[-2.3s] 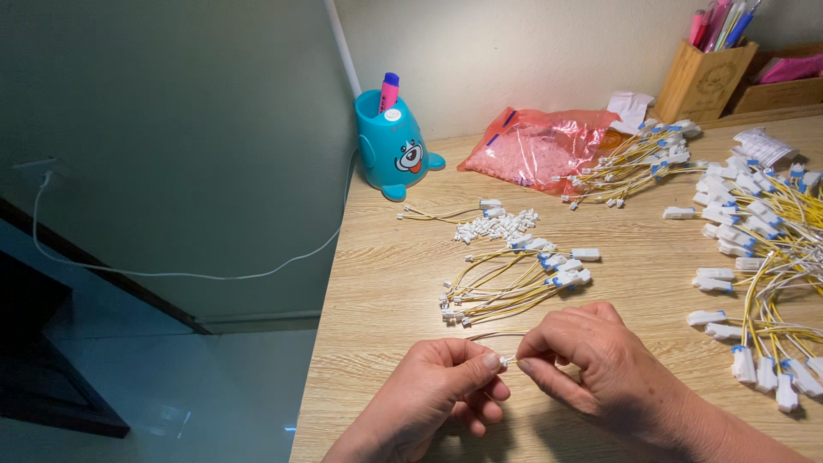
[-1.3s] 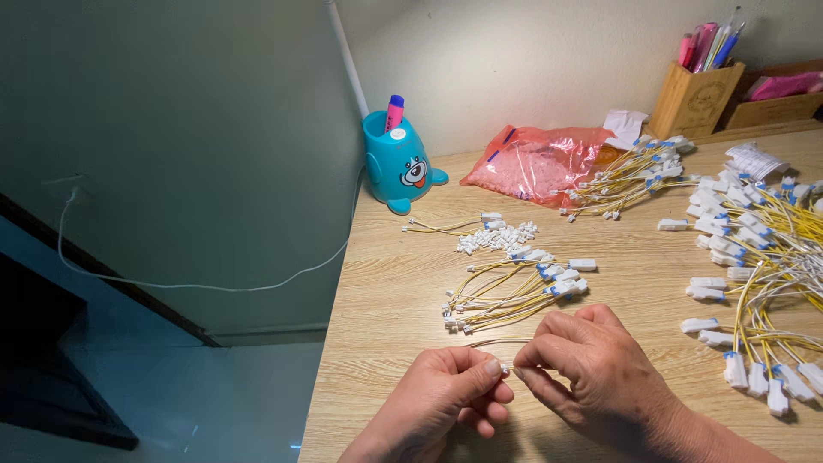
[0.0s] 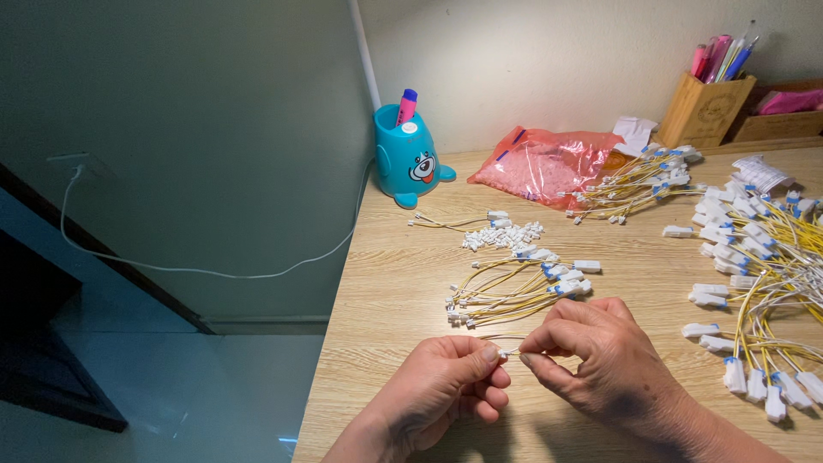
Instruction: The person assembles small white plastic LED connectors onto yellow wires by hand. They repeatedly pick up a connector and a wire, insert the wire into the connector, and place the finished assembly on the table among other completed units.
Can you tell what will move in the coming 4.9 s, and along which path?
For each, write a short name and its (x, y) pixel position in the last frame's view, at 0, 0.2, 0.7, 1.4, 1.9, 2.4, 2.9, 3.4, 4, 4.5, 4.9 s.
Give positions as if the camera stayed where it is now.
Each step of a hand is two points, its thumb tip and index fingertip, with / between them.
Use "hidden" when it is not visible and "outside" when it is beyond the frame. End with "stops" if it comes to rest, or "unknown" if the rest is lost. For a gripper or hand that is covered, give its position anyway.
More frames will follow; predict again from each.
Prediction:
yellow and white wire with white-blue plug: (523, 351) (522, 352) (527, 355) (527, 359) (524, 358) (532, 338) (527, 318) (528, 314) (526, 320) (522, 319) (519, 323)
left hand: (501, 351)/(501, 369) (501, 352)/(500, 369) (502, 353)/(500, 371) (507, 358)/(505, 375) (507, 355)/(506, 370) (471, 335)/(472, 342) (457, 324)/(458, 336) (458, 323)/(457, 337) (456, 324)/(457, 338) (454, 327)/(454, 341) (449, 326)/(446, 341)
right hand: (528, 354)/(531, 360) (525, 355)/(532, 361) (525, 358)/(532, 365) (524, 360)/(531, 370) (517, 362)/(527, 368) (548, 363)/(538, 342) (588, 310)/(566, 296) (598, 310)/(577, 285) (591, 321)/(564, 272) (585, 311)/(568, 254) (583, 320)/(573, 248)

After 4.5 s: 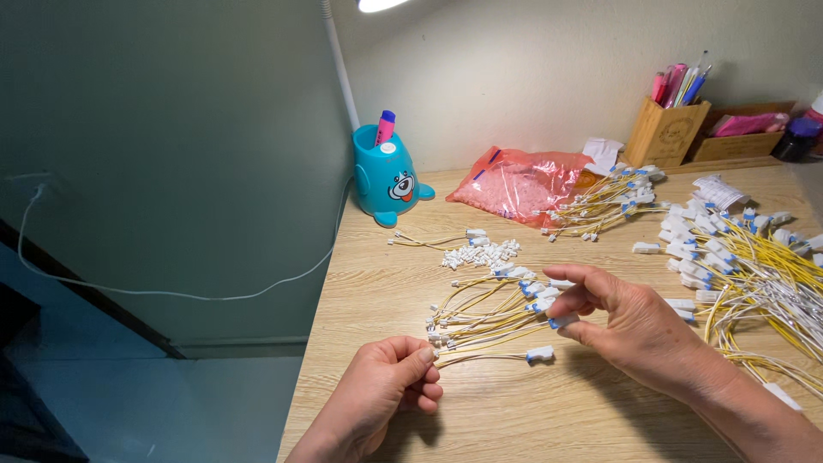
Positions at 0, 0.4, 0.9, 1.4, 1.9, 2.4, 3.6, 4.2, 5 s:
yellow and white wire with white-blue plug: hidden hidden hidden hidden hidden hidden (726, 359) (747, 312) (686, 289)
left hand: (435, 349)/(435, 363) (430, 348)/(427, 364) (432, 350)/(431, 364) (432, 352)/(434, 363) (433, 347)/(436, 358) (423, 346)/(424, 335) (461, 361)/(467, 355) (501, 384)/(507, 375) (694, 317)/(690, 339)
right hand: (563, 329)/(545, 272) (561, 338)/(549, 267) (562, 342)/(548, 277) (565, 340)/(550, 281) (555, 344)/(544, 295) (593, 329)/(575, 301) (703, 349)/(703, 348) (773, 298)/(748, 289) (674, 362)/(687, 331)

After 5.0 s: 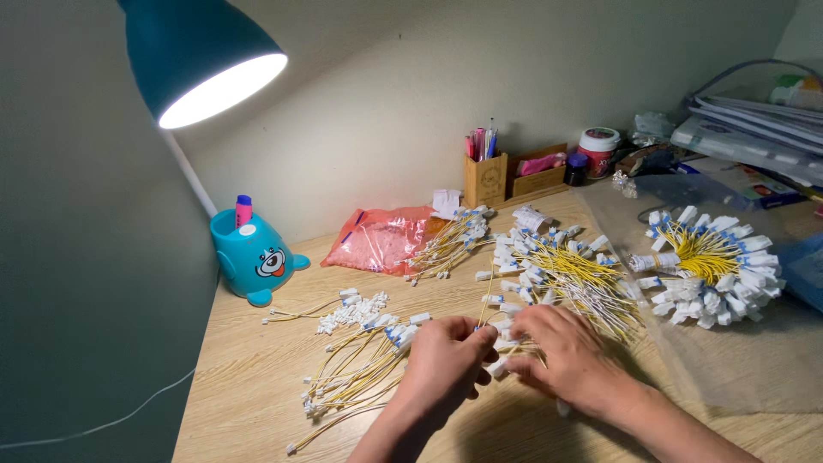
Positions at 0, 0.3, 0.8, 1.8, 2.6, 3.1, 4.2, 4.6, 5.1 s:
yellow and white wire with white-blue plug: (486, 309) (441, 296) (386, 344) (350, 428) (362, 418) (373, 420) (374, 417) (363, 428) (374, 429)
left hand: (495, 330)/(496, 349) (457, 298)/(454, 315) (417, 385)/(418, 373) (287, 415)/(286, 418) (288, 419)/(297, 432) (308, 422)/(316, 434) (311, 426)/(325, 426) (323, 424)/(334, 427) (281, 362)/(285, 349)
right hand: (511, 367)/(515, 338) (541, 340)/(534, 335) (413, 364)/(398, 358) (390, 423)/(393, 436) (408, 400)/(405, 398) (415, 398)/(418, 411) (409, 392)/(404, 387) (343, 437)/(350, 438) (353, 435)/(358, 440)

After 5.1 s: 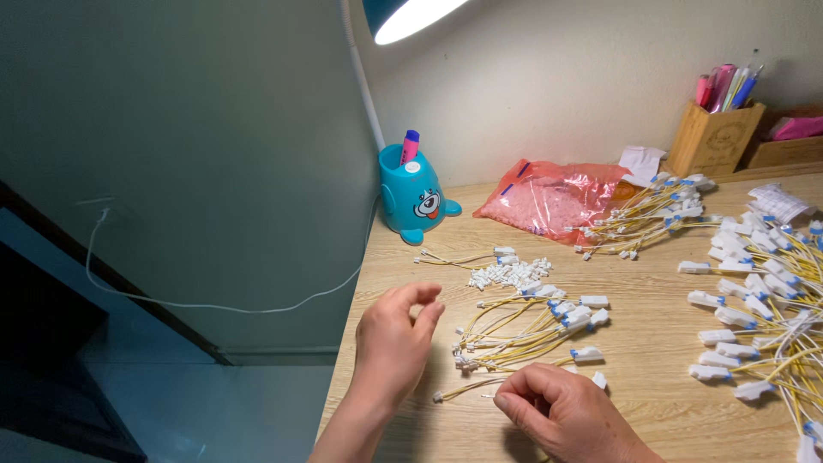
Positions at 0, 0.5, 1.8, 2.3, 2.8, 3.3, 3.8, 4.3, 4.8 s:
yellow and white wire with white-blue plug: (527, 403) (521, 405) (544, 424) (541, 425) (543, 423) (542, 423) (542, 413) (545, 402) (545, 403)
small white plastic connector: hidden (488, 283) (484, 383) (486, 388) (488, 387) (494, 387) (487, 383) (484, 388) (487, 391)
left hand: (443, 307)/(446, 295) (488, 290)/(486, 286) (481, 380)/(491, 374) (482, 385)/(492, 379) (483, 385)/(492, 379) (493, 393)/(498, 381) (489, 389)/(491, 376) (488, 393)/(487, 383) (491, 396)/(489, 389)
right hand: (503, 400)/(507, 407) (498, 403)/(505, 407) (508, 391)/(504, 398) (508, 394)/(511, 407) (510, 391)/(521, 417) (508, 392)/(512, 412) (512, 394)/(515, 403) (513, 394)/(515, 403) (514, 398)/(522, 413)

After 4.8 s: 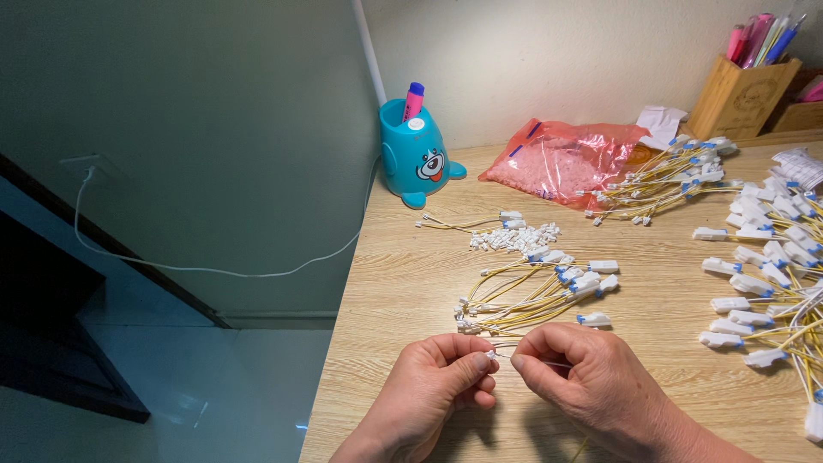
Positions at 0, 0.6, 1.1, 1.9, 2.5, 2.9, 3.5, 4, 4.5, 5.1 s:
yellow and white wire with white-blue plug: (550, 367) (551, 367) (553, 367) (551, 375) (552, 364) (537, 367) (521, 368) (520, 357) stops
small white plastic connector: (491, 354) (496, 359) (497, 363) (503, 369) (505, 358) (491, 350) (497, 353) (500, 356) stops
left hand: (495, 359)/(493, 352) (499, 363)/(499, 358) (498, 367)/(498, 361) (504, 369)/(505, 370) (505, 359)/(505, 359) (493, 354)/(493, 351) (498, 356)/(498, 352) (502, 356)/(505, 361) (498, 354)/(498, 357) (499, 357)/(492, 349)
right hand: (518, 362)/(525, 376) (519, 364)/(529, 381) (529, 370)/(530, 380) (514, 375)/(519, 384) (513, 364)/(515, 368) (568, 398)/(548, 385) (499, 400)/(513, 391) (527, 364)/(538, 368) stops

